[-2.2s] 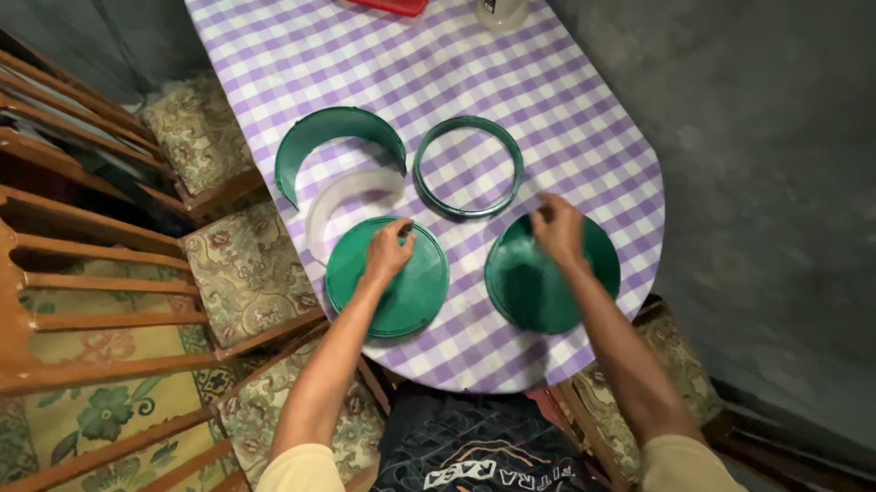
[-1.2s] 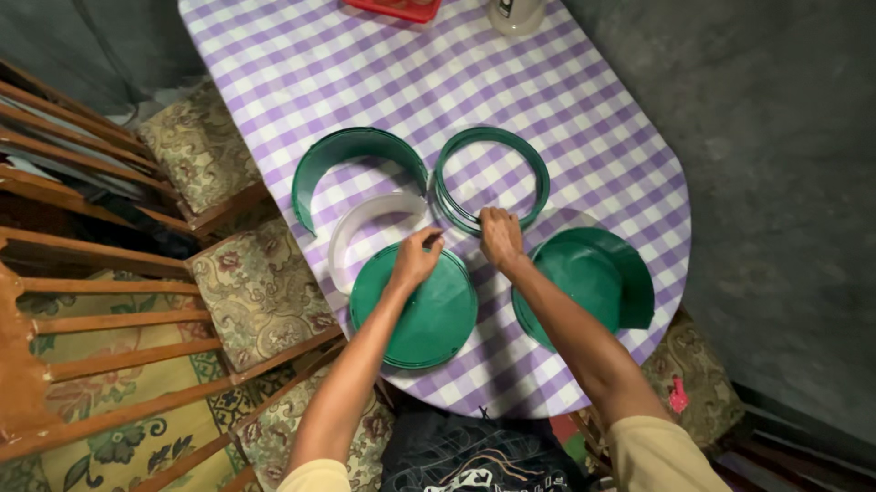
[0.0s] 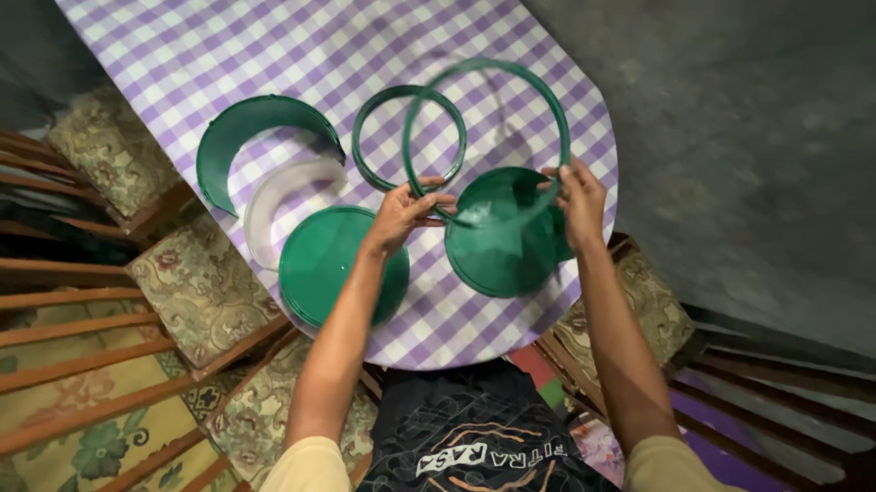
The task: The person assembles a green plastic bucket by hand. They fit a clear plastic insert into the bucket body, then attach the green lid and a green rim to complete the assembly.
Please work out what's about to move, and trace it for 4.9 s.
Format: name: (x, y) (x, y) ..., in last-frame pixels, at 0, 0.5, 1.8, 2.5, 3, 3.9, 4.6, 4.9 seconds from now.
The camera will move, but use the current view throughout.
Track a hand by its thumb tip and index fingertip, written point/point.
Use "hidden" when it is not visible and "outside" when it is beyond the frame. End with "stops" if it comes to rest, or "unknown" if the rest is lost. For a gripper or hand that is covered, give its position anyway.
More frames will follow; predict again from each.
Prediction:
green plastic rim ring: (486, 145) (504, 173) (511, 170) (535, 146) (529, 162) (551, 164) (559, 165) (558, 165)
left hand: (432, 196)/(441, 180) (419, 179)/(417, 159) (437, 192)/(439, 171) (473, 210)/(472, 189) (455, 202)/(459, 177) (472, 216)/(467, 172) (483, 214)/(477, 173) (482, 221)/(471, 172)
right hand: (566, 170)/(560, 158) (582, 180)/(578, 175) (583, 208)/(579, 195) (556, 224)/(561, 211) (608, 198)/(603, 188) (594, 224)/(601, 216) (592, 231)/(595, 227) (588, 233)/(595, 227)

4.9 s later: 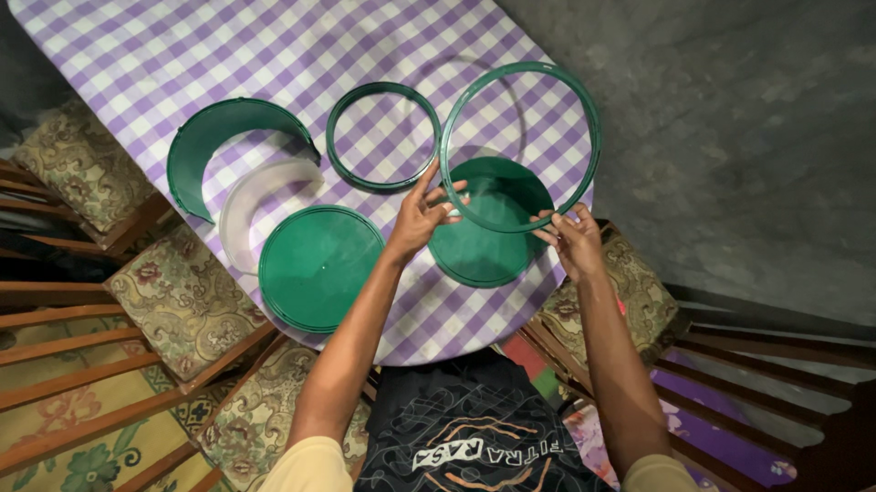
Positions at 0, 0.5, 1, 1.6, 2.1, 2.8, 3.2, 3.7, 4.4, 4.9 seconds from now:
green plastic rim ring: (520, 146) (509, 157) (504, 147) (496, 179) (502, 233) (515, 224) (511, 226) (505, 224) stops
left hand: (448, 206)/(435, 158) (437, 204)/(432, 176) (429, 204)/(424, 170) (426, 199)/(431, 178) (438, 239)/(432, 223) (459, 265)/(458, 247) (446, 245)/(443, 226) (443, 238)/(441, 229) (450, 221)/(441, 206) (449, 220)/(441, 207)
right hand: (556, 213)/(562, 207) (564, 206)/(567, 193) (556, 202)/(563, 190) (559, 205)/(559, 196) (565, 202)/(562, 202) (571, 198)/(573, 189) (563, 194)/(567, 184) (558, 192)/(563, 181) (554, 190)/(559, 177) (468, 209)/(468, 207)

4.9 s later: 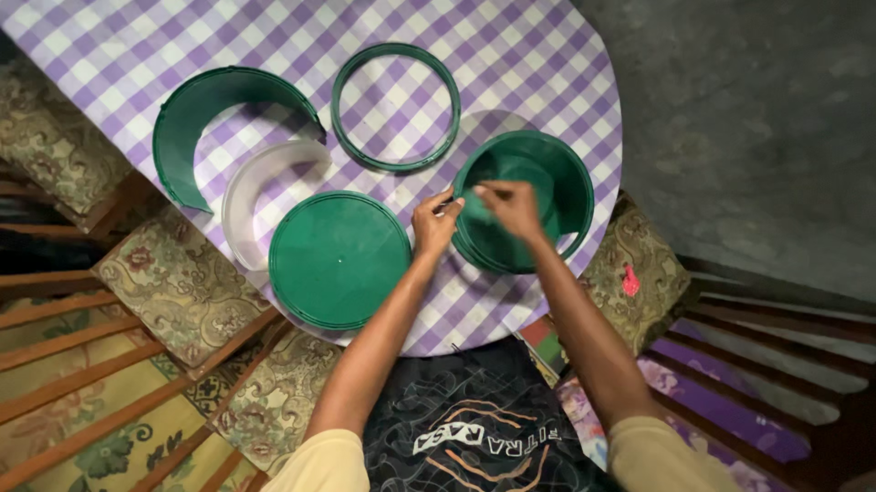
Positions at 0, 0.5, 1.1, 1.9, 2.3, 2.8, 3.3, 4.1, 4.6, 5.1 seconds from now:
left hand: (460, 203)/(451, 188) (454, 196)/(455, 187) (454, 193)/(455, 188) (455, 197)/(457, 191) (471, 175)/(460, 152) (476, 223)/(453, 197) (452, 217)/(450, 202) (458, 197)/(456, 192) (457, 197)/(457, 191) (464, 226)/(461, 216)
right hand: (481, 191)/(481, 188) (461, 190)/(461, 187) (462, 192)/(460, 188) (467, 189)/(468, 181) (587, 197)/(616, 191) (570, 176)/(578, 158) (525, 167)/(526, 159) (465, 212)/(464, 206) (462, 212)/(462, 206) (458, 187)/(470, 187)

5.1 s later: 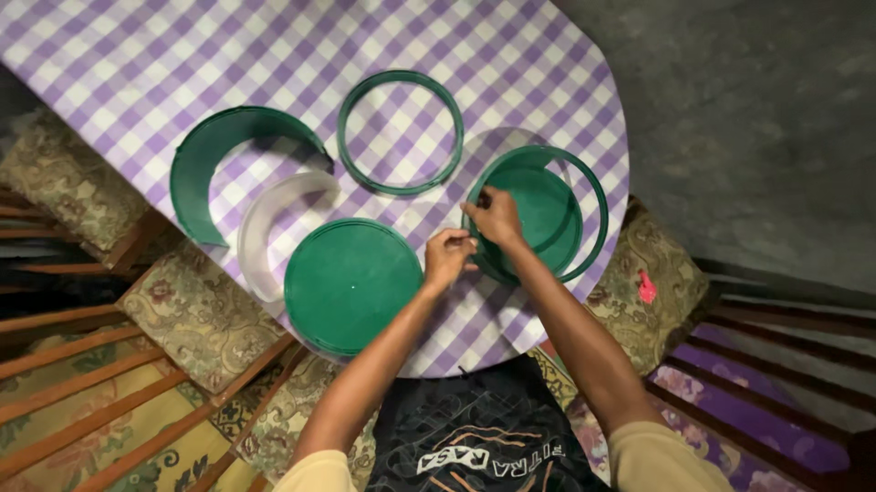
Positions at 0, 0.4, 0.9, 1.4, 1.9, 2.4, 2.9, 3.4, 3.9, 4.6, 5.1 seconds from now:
green plastic rim ring: (537, 216) (523, 199) (521, 203) (522, 205) (524, 208) (527, 207) (531, 210) (536, 218) (526, 201) (525, 201) (521, 207)
left hand: (472, 242)/(469, 232) (451, 239)/(450, 225) (457, 225)/(454, 218) (457, 217)/(451, 208) (455, 217)/(455, 215) (458, 226)/(457, 223) (466, 235)/(462, 229) (453, 224)/(447, 200) (459, 224)/(457, 215) (459, 224)/(457, 216) (454, 230)/(453, 222)
right hand: (463, 204)/(476, 204) (475, 260)/(472, 243) (471, 249)/(470, 236) (464, 244)/(463, 226) (467, 243)/(466, 226) (468, 243)/(466, 232) (467, 224)/(467, 208) (466, 244)/(467, 223) (476, 251)/(470, 232) (468, 236)/(469, 230) (466, 258)/(467, 236)

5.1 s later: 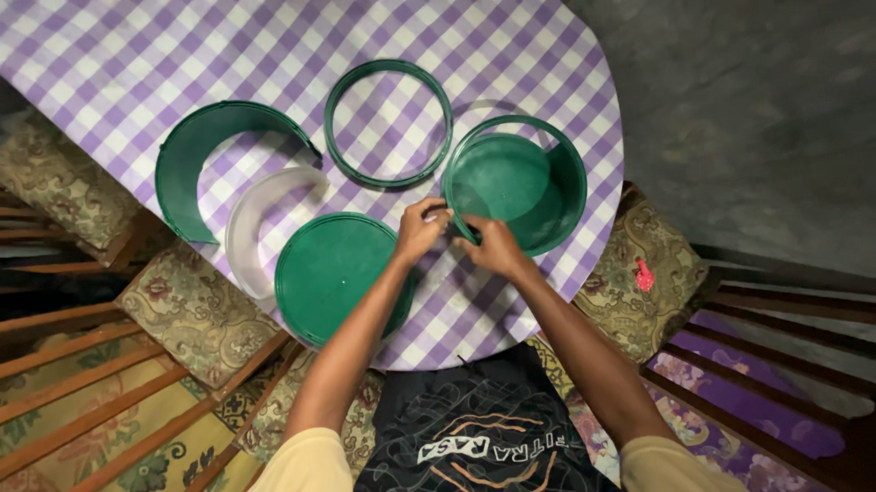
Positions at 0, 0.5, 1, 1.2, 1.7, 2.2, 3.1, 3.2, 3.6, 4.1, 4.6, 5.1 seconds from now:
green plastic rim ring: (516, 187) (508, 184) (520, 178) (520, 186) (493, 179) (507, 182) stops
green bucket body with round base: (512, 193) (504, 186) (515, 180) (513, 189) (487, 183) (502, 186) stops
clear curved plastic insert: (255, 201) (255, 201) (255, 201) (255, 201) (255, 201) (239, 196) (253, 193) (251, 190) (314, 209) (408, 177) (459, 200) (492, 212)
left hand: (449, 212)/(448, 204) (435, 208)/(426, 195) (480, 230)/(478, 229) (498, 271)/(498, 264) (322, 229)/(319, 235) (220, 252)/(197, 234) (211, 230)/(202, 219) (195, 222)/(196, 214) (276, 189)/(274, 164) (363, 193)/(364, 178) (404, 179)/(366, 128) (425, 213)/(402, 142)
right hand: (461, 238)/(462, 216) (532, 258)/(513, 246) (576, 197)/(588, 169) (573, 176)/(575, 148) (518, 135)/(511, 114) (341, 168)/(332, 151) (295, 168)/(296, 161) (297, 161)/(298, 157) (336, 137)/(330, 132) (443, 219)/(420, 159) (487, 228)/(465, 209) (559, 230)/(609, 164)

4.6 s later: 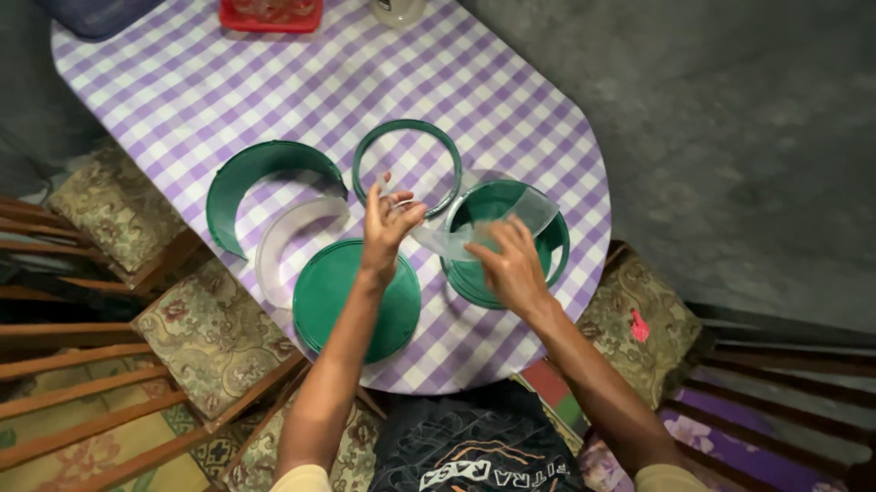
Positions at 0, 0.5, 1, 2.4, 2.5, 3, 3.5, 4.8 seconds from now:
green plastic rim ring: (508, 239) (508, 239) (508, 239) (494, 191) (494, 191) (494, 191) (487, 202) (475, 237)
green bucket body with round base: (502, 246) (502, 246) (502, 246) (499, 217) (498, 217) (498, 217) (490, 217) (472, 242)
clear curved plastic insert: (461, 242) (489, 253) (515, 270) (565, 308) (565, 306) (545, 296) (507, 268) (479, 292)
left hand: (417, 213)/(387, 174) (433, 240)/(416, 185) (472, 254)/(467, 250) (484, 236)/(484, 223) (485, 234)/(485, 221) (490, 241)/(491, 226) (479, 240)/(481, 233) (462, 296)/(472, 268)
right hand: (486, 261)/(468, 242) (548, 259)/(590, 208) (549, 270)/(580, 246) (587, 296)/(573, 276) (584, 291)/(575, 272) (566, 253)/(573, 258) (560, 211)/(564, 232) (457, 313)/(496, 274)

